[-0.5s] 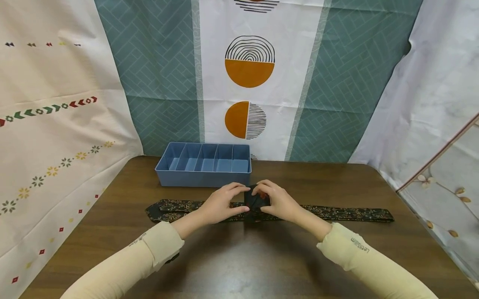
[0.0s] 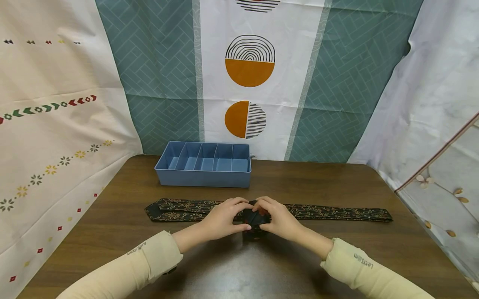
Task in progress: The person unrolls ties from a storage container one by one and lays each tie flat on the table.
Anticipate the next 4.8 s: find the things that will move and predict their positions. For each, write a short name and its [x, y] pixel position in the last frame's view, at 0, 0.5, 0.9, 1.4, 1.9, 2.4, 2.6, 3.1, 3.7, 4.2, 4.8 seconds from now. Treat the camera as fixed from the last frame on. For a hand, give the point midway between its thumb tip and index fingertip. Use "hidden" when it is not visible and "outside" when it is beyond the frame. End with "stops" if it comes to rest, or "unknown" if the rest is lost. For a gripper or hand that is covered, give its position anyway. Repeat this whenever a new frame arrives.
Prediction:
navy tie with orange flowers: [254, 219] [254, 228] [255, 230] [255, 230] [255, 231] [255, 231] [254, 233] [253, 234] [256, 235] stops
left hand: [250, 219] [250, 226] [251, 227] [251, 228] [248, 231] [241, 237] [238, 240] [236, 242] [242, 244] stops
right hand: [254, 219] [253, 227] [255, 227] [256, 229] [256, 228] [258, 228] [257, 227] [259, 231] [261, 232] [265, 230] [272, 233]

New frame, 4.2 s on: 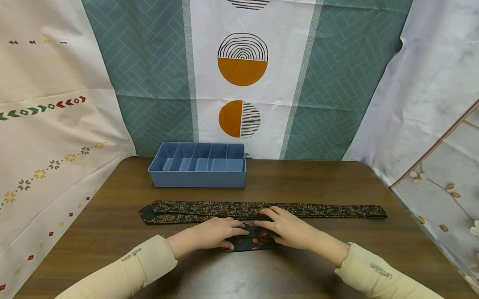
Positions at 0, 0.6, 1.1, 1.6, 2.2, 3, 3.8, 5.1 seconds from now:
navy tie with orange flowers: [253, 237] [253, 236] [250, 236] [247, 236] [244, 236] [241, 235] [237, 236] [254, 237]

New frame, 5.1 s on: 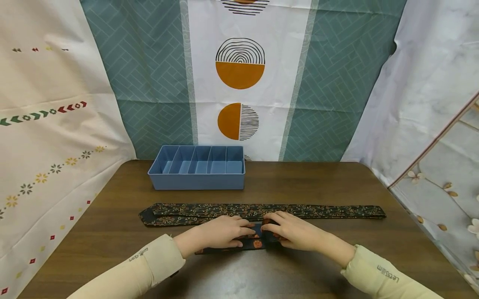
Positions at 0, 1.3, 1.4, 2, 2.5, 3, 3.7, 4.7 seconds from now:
navy tie with orange flowers: [253, 238] [257, 234] [257, 235] [253, 236] [250, 237] [246, 237] [242, 236] [242, 236]
left hand: [246, 241] [247, 246] [246, 246] [240, 247] [235, 247] [232, 247] [225, 247] [229, 245]
right hand: [267, 235] [275, 237] [276, 237] [276, 237] [276, 236] [278, 236] [280, 237] [281, 235]

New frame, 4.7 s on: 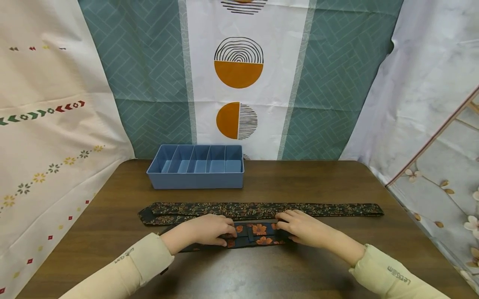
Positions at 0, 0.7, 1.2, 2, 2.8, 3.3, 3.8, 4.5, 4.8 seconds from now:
navy tie with orange flowers: [241, 235] [259, 239] [261, 241] [263, 237] [260, 234] [257, 234] [254, 233] stops
left hand: [228, 243] [259, 239] [260, 244] unknown
right hand: [280, 233] [284, 234] [285, 235] [288, 233] [290, 234] [290, 234] stops

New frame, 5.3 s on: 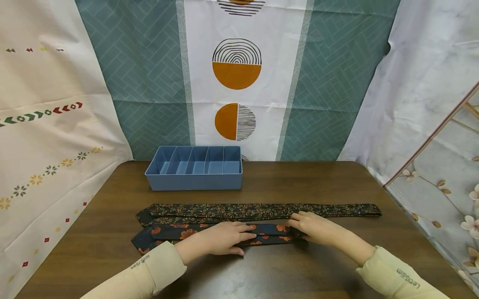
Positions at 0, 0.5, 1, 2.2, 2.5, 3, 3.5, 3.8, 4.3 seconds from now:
navy tie with orange flowers: [258, 233] [223, 232] [223, 230] [224, 231] [224, 231] [225, 229] [218, 229] [220, 230] [227, 228]
left hand: [249, 246] [268, 246] [269, 245] unknown
right hand: [292, 233] [294, 233] [296, 232] [307, 234] [310, 234] [314, 233] [316, 232] [317, 229] [320, 229]

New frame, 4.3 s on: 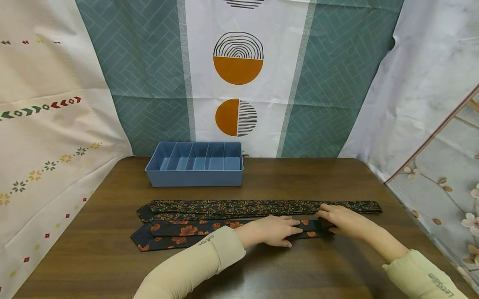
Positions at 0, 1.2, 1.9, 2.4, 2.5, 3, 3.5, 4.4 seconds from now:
navy tie with orange flowers: [228, 225] [237, 226] [237, 225] [238, 225] [239, 225] [240, 225] [242, 225] [236, 226]
left hand: [296, 241] [303, 239] [302, 238] [301, 238] [302, 238] [302, 238] [302, 238] [310, 234]
right hand: [321, 226] [326, 232] [331, 232] [333, 231] [333, 231] [338, 232] [343, 231] [346, 228]

